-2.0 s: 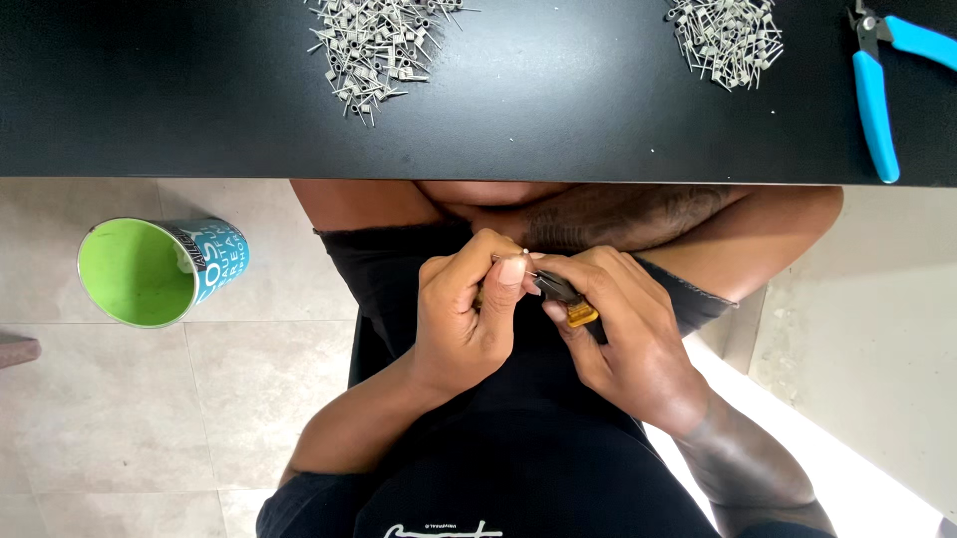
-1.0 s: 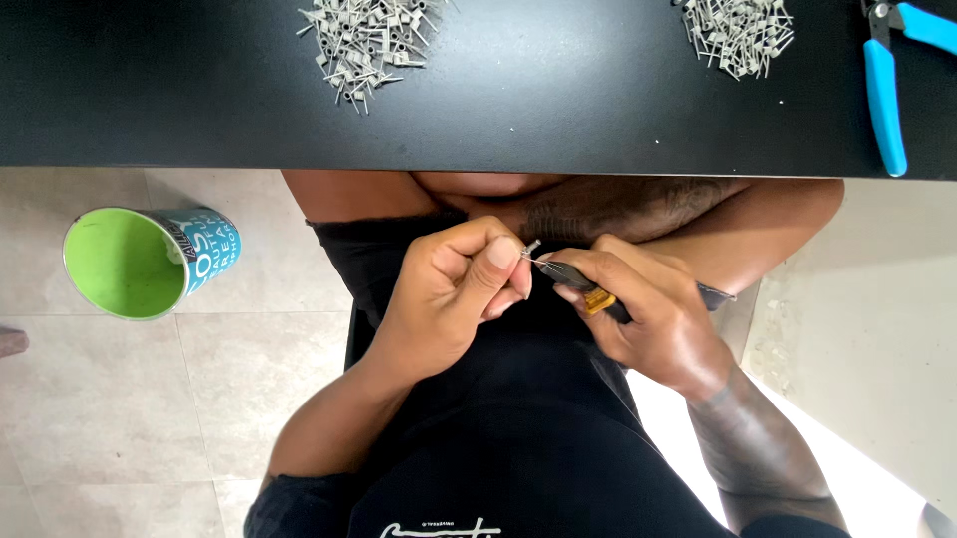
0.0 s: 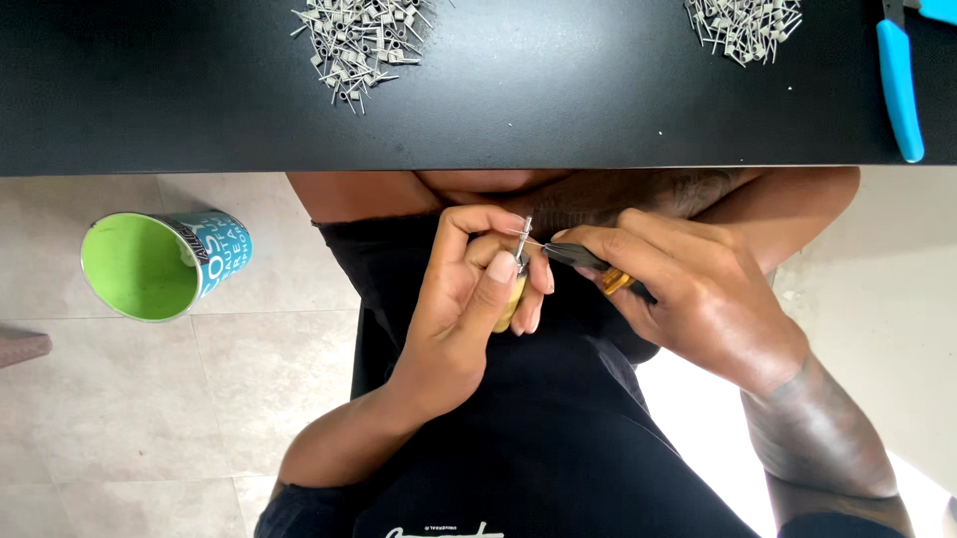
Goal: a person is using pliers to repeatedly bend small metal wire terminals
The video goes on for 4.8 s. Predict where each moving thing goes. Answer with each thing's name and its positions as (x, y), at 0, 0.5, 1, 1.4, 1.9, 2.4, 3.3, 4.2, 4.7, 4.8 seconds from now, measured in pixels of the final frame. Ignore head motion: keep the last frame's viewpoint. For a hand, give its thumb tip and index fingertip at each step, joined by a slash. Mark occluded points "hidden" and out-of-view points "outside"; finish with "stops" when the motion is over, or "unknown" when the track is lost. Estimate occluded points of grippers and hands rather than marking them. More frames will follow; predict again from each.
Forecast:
yellow and black pliers: (613, 278) (609, 289) (570, 338) (557, 338) (551, 336) (547, 344) (590, 350) (547, 359) (557, 373) (562, 376)
wooden-handled metal rod tool: (513, 287) (504, 271) (446, 320) (434, 337) (440, 344) (441, 345) (460, 352) (455, 350) (440, 415) (448, 422)
small coiled wire terminal: (526, 238) (509, 270) (460, 314) (444, 332) (446, 344) (446, 344) (463, 346) (458, 341) (447, 406) (454, 414)
left hand: (512, 262)/(524, 240) (491, 264)/(483, 259) (448, 307)/(455, 302) (420, 329)/(416, 321) (434, 338)/(422, 330) (443, 336)/(422, 332) (441, 351)/(451, 336) (452, 330)/(453, 341) (431, 384)/(430, 389) (434, 393)/(442, 399)
right hand: (593, 246)/(564, 239) (622, 238)/(561, 235) (560, 285)/(521, 259) (537, 289)/(497, 255) (523, 293)/(491, 263) (521, 318)/(491, 267) (566, 330)/(533, 272) (549, 298)/(503, 291) (533, 335)/(501, 322) (540, 325)/(515, 327)

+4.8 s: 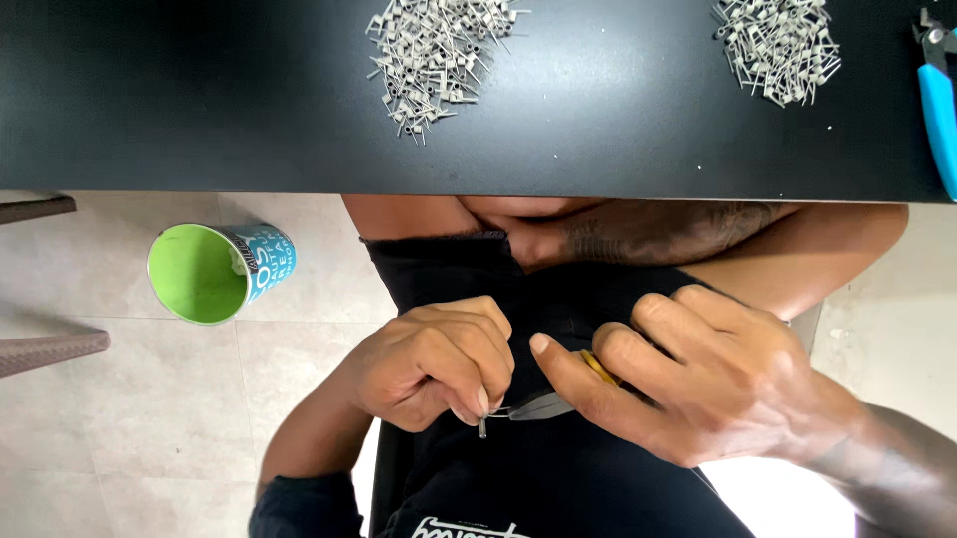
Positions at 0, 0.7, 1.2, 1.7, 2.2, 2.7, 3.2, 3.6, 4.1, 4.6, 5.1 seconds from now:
yellow and black pliers: (595, 380) (666, 372) (578, 326) (580, 329) (575, 332) (600, 326) (598, 134) (610, 128) stops
blue-handled wire cutters: (939, 84) (939, 84) (939, 84) (939, 84) (939, 84) (939, 84) (939, 84) outside (609, 201) (595, 205) (616, 208)
wooden-handled metal rod tool: (483, 423) (481, 295) (496, 299) (491, 297) (486, 302) (483, 297) (504, 274) (531, 257) (558, 254) (552, 255) (573, 251)
small coiled wire terminal: (489, 415) (521, 268) (542, 280) (541, 278) (532, 285) (537, 289) (503, 229) (517, 202) (540, 195) (538, 190) (560, 184)
left hand: (471, 394)/(478, 401) (522, 255)/(515, 281) (532, 271)/(520, 292) (527, 271)/(512, 292) (519, 282)/(509, 302) (524, 286)/(509, 303) (488, 235)/(497, 234) (504, 218)/(513, 214) (513, 214)/(518, 203) (517, 203)/(516, 198) (539, 200)/(536, 194)
right hand: (573, 336)/(548, 337) (621, 357)/(594, 329) (548, 332)/(537, 302) (547, 327)/(538, 300) (538, 332)/(528, 302) (576, 319)/(564, 287) (596, 141)/(604, 89) (949, 113)/outside (637, 258)/(570, 196) (615, 260)/(563, 206) (642, 259)/(572, 195)

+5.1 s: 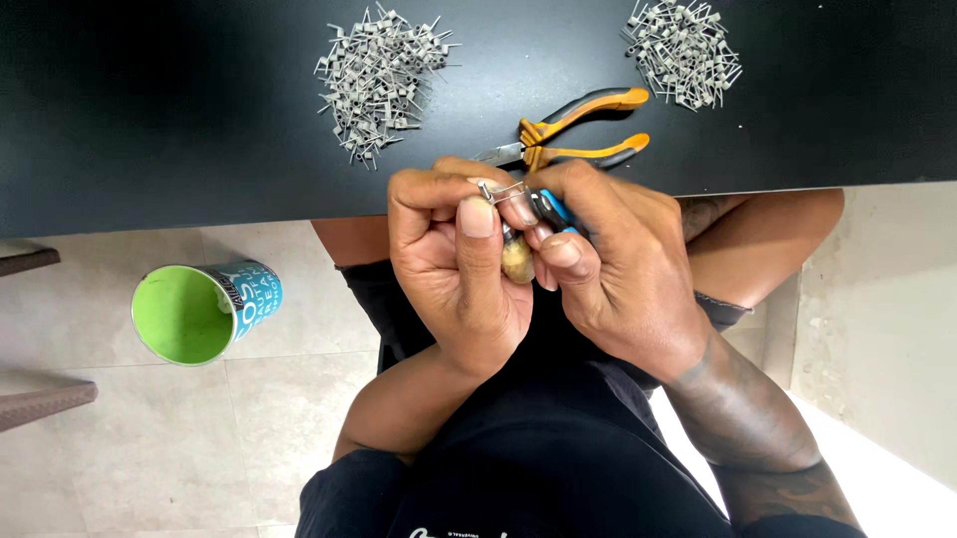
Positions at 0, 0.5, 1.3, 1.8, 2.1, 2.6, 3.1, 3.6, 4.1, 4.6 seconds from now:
yellow and black pliers: (550, 142) (550, 142) (617, 90) (615, 116) (439, 145) (444, 140) (669, 276) (618, 292) (563, 304) (570, 304)
blue-handled wire cutters: (553, 211) (865, 102) (834, 77) stops
wooden-handled metal rod tool: (514, 251) (568, 229) (493, 272) (492, 293) (485, 293) (487, 296) (512, 294) (480, 284) (469, 288) (473, 287)
small coiled wire terminal: (496, 193) (621, 111) (621, 111) hidden hidden hidden hidden hidden hidden hidden
small coiled wire terminal: hidden hidden hidden hidden hidden hidden (573, 254) (522, 250) stops
left hand: (477, 207)/(478, 204) (581, 186)/(563, 90) (502, 250)/(526, 267) (512, 267)/(537, 279) (507, 269)/(531, 283) (510, 269)/(536, 281) (556, 296)/(564, 227) (520, 279)/(519, 248) (506, 275)/(510, 259) (511, 276)/(518, 258)
right hand: (566, 251)/(518, 203) (932, 125)/(844, 67) (631, 142)/(583, 53) (584, 59)/(585, 5) (430, 122)/(411, 118) (439, 103)/(421, 104) (576, 257)/(592, 252) (592, 295)/(594, 253) (534, 294)/(526, 262) (536, 299)/(532, 282)

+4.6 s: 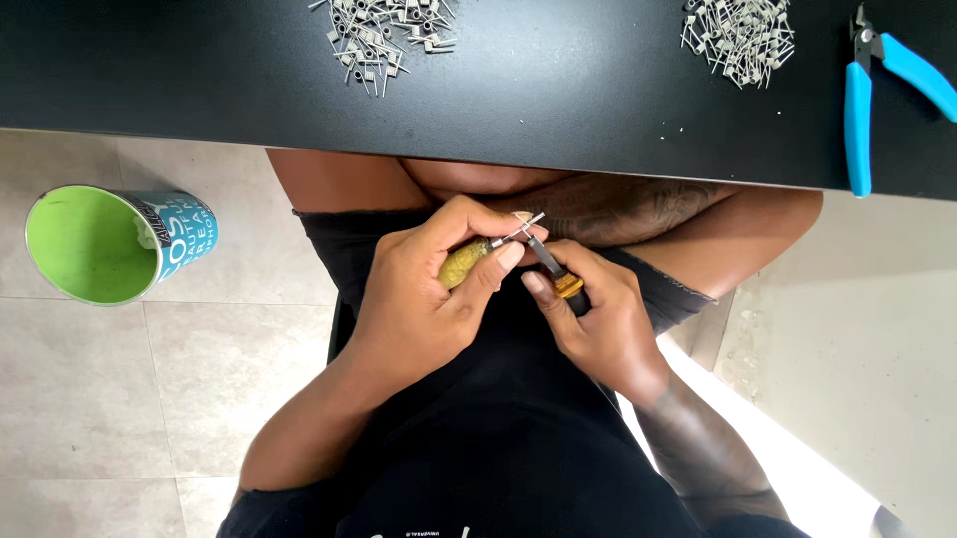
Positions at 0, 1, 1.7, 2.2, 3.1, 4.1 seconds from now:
yellow and black pliers: (567, 284) (630, 359) (609, 334) (585, 306) (610, 294) (609, 275)
wooden-handled metal rod tool: (474, 257) (498, 330) (525, 424) (487, 289) (504, 297) (522, 277)
small coiled wire terminal: (526, 227) (560, 344) (531, 415) (530, 253) (539, 263) (530, 229)
left hand: (519, 250)/(529, 230) (556, 303)/(531, 319) (522, 402)/(475, 495) (517, 254)/(535, 273) (530, 248)/(533, 307) (522, 257)/(526, 236)
right hand: (532, 276)/(528, 257) (588, 330)/(574, 307) (586, 308)/(565, 308) (554, 281)/(539, 266) (579, 268)/(562, 261) (597, 241)/(578, 237)

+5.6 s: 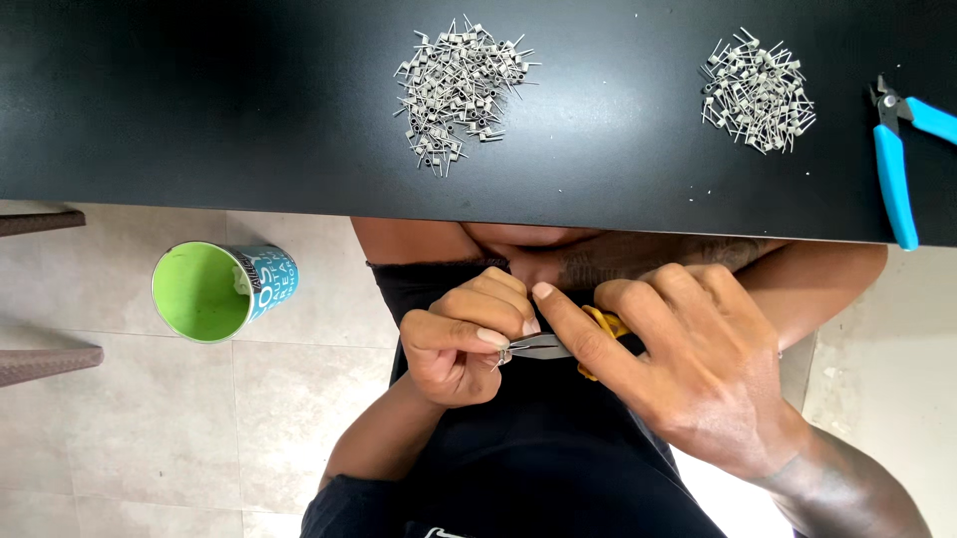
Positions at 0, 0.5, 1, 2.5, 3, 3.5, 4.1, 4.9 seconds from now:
yellow and black pliers: (595, 341) (596, 347) (598, 351) (596, 386) (603, 393) (624, 377) (571, 348) (574, 356)
wooden-handled metal rod tool: (499, 356) (502, 357) (507, 362) (489, 412) (498, 429) (494, 315) (501, 325) (502, 319)
small coiled wire terminal: (504, 356) (508, 356) (513, 360) (497, 404) (508, 418) (530, 294) (538, 300) (535, 309)
left hand: (492, 352)/(496, 345) (501, 345)/(497, 349) (506, 351)/(508, 352) (482, 381)/(480, 390) (487, 412)/(493, 415) (537, 280)/(528, 307) (534, 291)/(524, 309) (524, 307)/(515, 324)
right hand: (563, 329)/(547, 288) (586, 307)/(548, 295) (576, 320)/(552, 297) (576, 348)/(546, 340) (583, 356)/(557, 354) (587, 379)/(575, 351) (542, 351)/(534, 324) (544, 353)/(536, 330)

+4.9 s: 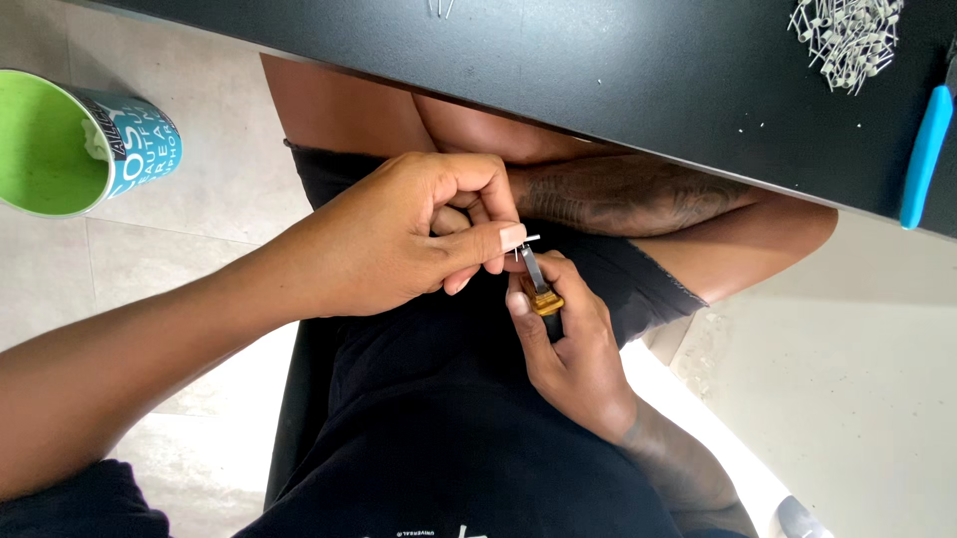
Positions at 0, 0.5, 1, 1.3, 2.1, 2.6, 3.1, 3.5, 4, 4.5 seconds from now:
yellow and black pliers: (547, 302) (569, 300) (921, 273) (724, 212) (532, 55) (743, 304) (617, 286) (576, 284) (577, 282) (593, 287)
wooden-handled metal rod tool: (478, 251) (487, 245) (526, 259) (551, 268) (508, 314) (551, 275) (503, 249) (492, 246) (500, 230) (505, 244)
small coiled wire terminal: (522, 245) (531, 245) (739, 101) (739, 101) hidden hidden hidden hidden hidden hidden
small coiled wire terminal: hidden hidden hidden hidden hidden (640, 254) (563, 219) (547, 219) (546, 208) (554, 219)
left hand: (507, 240)/(495, 260) (539, 229)/(507, 253) (634, 76)/(586, 98) (605, 270)/(571, 299) (554, 330)/(531, 354) (596, 286)/(632, 210) (558, 252)/(556, 214) (544, 245)/(542, 227) (535, 223)/(539, 204) (541, 235)/(541, 231)
right hand: (515, 296)/(505, 266) (543, 289)/(535, 254) (857, 253)/(864, 193) (697, 150)/(724, 167) (584, 2)/(533, 14) (651, 260)/(668, 249) (585, 289)/(598, 246) (543, 282)/(536, 243) (544, 274)/(534, 246) (561, 276)/(545, 254)

